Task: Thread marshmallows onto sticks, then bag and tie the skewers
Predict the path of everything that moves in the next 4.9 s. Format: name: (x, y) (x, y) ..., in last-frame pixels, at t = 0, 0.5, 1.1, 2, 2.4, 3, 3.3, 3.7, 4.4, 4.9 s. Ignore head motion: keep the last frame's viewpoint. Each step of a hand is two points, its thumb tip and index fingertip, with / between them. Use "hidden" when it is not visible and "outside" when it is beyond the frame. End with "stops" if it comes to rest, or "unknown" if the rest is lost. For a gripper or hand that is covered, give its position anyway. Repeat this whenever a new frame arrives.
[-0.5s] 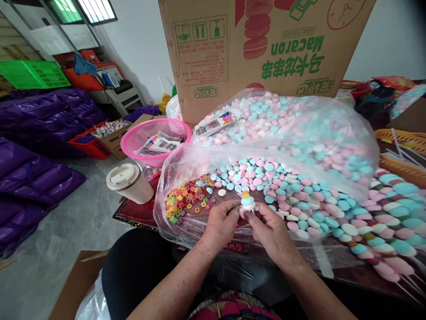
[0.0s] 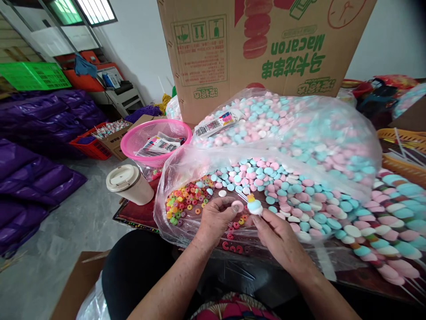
marshmallow skewer: (254, 206) (247, 225) (243, 222) (239, 223) (238, 222) (237, 219) (237, 220) (238, 219) (244, 217) (236, 221)
pink marshmallows: (238, 206) (227, 200) (236, 204) (228, 204) (227, 202) (227, 202) (226, 202) (231, 202) (237, 202) (230, 207)
left hand: (244, 205)/(240, 203) (230, 202)/(230, 196) (235, 210)/(243, 201) (231, 196)/(232, 192) (231, 196)/(226, 190) (222, 187)/(231, 191) (223, 192)/(226, 194) (225, 195)/(229, 198) (225, 193)/(231, 193) (231, 194)/(233, 204)
right hand: (254, 216)/(250, 224) (254, 233)/(252, 245) (245, 229)/(244, 246) (242, 229)/(243, 248) (242, 229)/(240, 246) (239, 226)/(238, 242) (239, 228)/(238, 246) (238, 226)/(236, 244) (244, 226)/(247, 244) (241, 233)/(242, 248)

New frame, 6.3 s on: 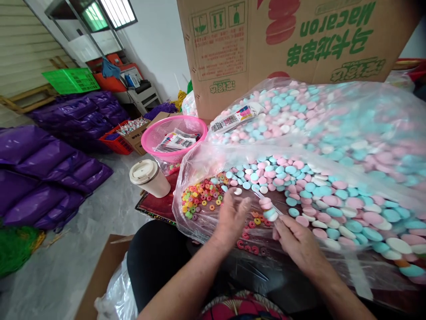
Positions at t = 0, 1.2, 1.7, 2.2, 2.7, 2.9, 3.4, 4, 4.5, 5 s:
marshmallow skewer: (270, 212) (252, 228) (256, 224) (251, 229) (251, 231) (252, 230) (252, 230) (266, 224) (259, 227) (262, 227)
pink marshmallows: (266, 204) (246, 219) (251, 216) (245, 221) (246, 222) (247, 222) (246, 222) (262, 216) (255, 219) (257, 219)
white marshmallow: (238, 191) (238, 191) (238, 191) (238, 191) (238, 191) (238, 191) (238, 191) (241, 196) (241, 203) (247, 205)
green candy ring: hidden hidden hidden (233, 203) (232, 205) (232, 205) (241, 216) (255, 208) (247, 211) (251, 212)
left hand: (244, 199)/(244, 197) (236, 218)/(244, 216) (222, 202)/(224, 202) (235, 205)/(229, 201) (235, 206)/(232, 202) (234, 206)/(233, 202) (243, 218)/(241, 215) (243, 199)/(243, 196) (246, 209)/(242, 202) (245, 209)/(249, 205)
right hand: (274, 222)/(275, 237) (263, 238)/(261, 250) (263, 235)/(262, 246) (259, 239)/(263, 254) (260, 241)/(263, 257) (261, 241)/(266, 257) (260, 239)/(267, 257) (272, 234)/(279, 254) (268, 236)/(272, 253) (270, 237)/(272, 253)

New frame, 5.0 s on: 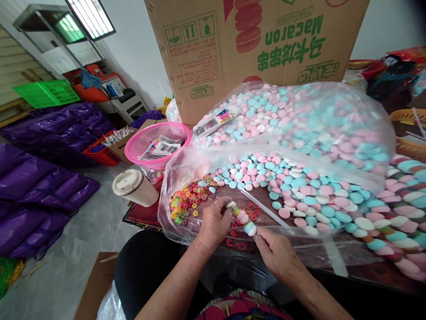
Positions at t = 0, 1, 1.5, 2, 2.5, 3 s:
marshmallow skewer: (248, 224) (245, 222) (239, 218) (241, 222) (246, 218) (245, 220)
pink marshmallows: (242, 217) (241, 215) (236, 210) (238, 216) (242, 211) (241, 214)
blue marshmallow: hidden hidden (211, 190) (211, 190) (218, 195) (227, 202)
left hand: (230, 209)/(234, 204) (230, 212)/(238, 207) (227, 192)/(233, 192) (233, 202)/(236, 212) (216, 191)/(220, 191) (229, 201)/(229, 198)
right hand: (255, 233)/(258, 248) (254, 231)/(251, 240) (247, 227)/(250, 242) (250, 230)/(246, 239) (251, 229)/(258, 247) (252, 231)/(255, 246)

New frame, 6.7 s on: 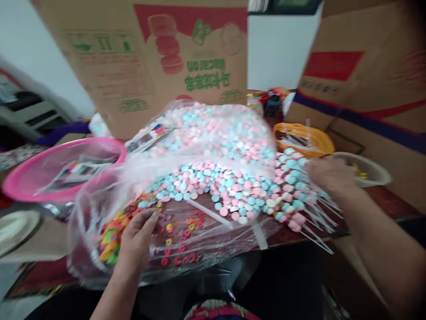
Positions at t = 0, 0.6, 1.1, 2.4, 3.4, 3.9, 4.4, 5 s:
marshmallow skewer: hidden (197, 212) (197, 204) (197, 193) (187, 219) (188, 219) (189, 220) (191, 228)
left hand: (159, 215)/(156, 214) (124, 232)/(126, 230) (130, 235)/(136, 236) (167, 215)/(172, 219) (179, 228)/(179, 221) (180, 227)/(181, 222) (177, 227)/(177, 224) (173, 223)/(174, 219)
right hand: (305, 163)/(308, 169) (202, 215)/(203, 221) (203, 207)/(206, 215) (189, 196)/(195, 202) (180, 225)/(183, 231) unknown

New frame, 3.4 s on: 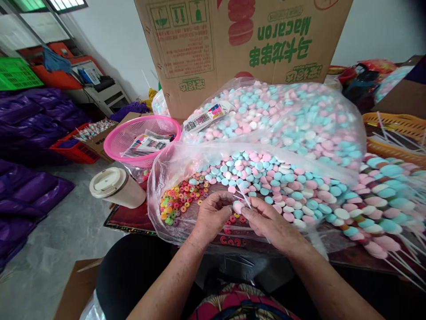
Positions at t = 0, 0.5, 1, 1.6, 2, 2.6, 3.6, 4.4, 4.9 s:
marshmallow skewer: (248, 202) (248, 203) (249, 203) (244, 211) (243, 211) (240, 210) (225, 225) (226, 222) (227, 221)
pink, blue and white marshmallows: (238, 207) (239, 204) (236, 204) (230, 201) (233, 203) (240, 210) (225, 225) (226, 222) (227, 221)
left hand: (239, 208)/(238, 202) (242, 208)/(240, 203) (240, 207)/(236, 204) (234, 203)/(231, 199) (231, 209)/(233, 200) (238, 216)/(242, 209) (213, 218)/(214, 218) (201, 211)/(206, 210) (213, 216)/(216, 212)

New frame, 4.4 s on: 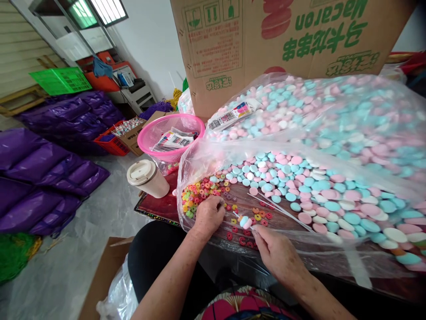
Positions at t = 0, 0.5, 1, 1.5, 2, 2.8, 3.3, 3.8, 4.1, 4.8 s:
marshmallow skewer: (246, 222) (247, 221) (261, 220) (289, 210) (267, 189) (282, 205) (272, 202) (281, 201) (284, 202) (277, 204)
pink, blue and white marshmallows: (246, 222) (247, 221) (261, 221) (290, 211) (269, 190) (283, 207) (273, 204) (282, 202) (286, 204) (278, 205)
pink marshmallows: (253, 191) (253, 191) (253, 191) (250, 194) (248, 198) (270, 205) (262, 203) (268, 201) (266, 200) (266, 206)
left hand: (220, 208)/(225, 208) (233, 214)/(236, 210) (256, 218)/(257, 215) (255, 193)/(259, 191) (253, 197)/(249, 198) (275, 209)/(276, 201) (268, 206)/(268, 200) (271, 204)/(270, 200) (270, 201)/(268, 198) (272, 211)/(273, 201)
right hand: (255, 232)/(252, 240) (259, 232)/(252, 234) (268, 229)/(262, 209) (295, 219)/(287, 214) (271, 194)/(267, 194) (274, 211)/(268, 208) (267, 207)/(261, 207) (271, 204)/(268, 209) (274, 205)/(274, 214) (267, 212)/(270, 223)

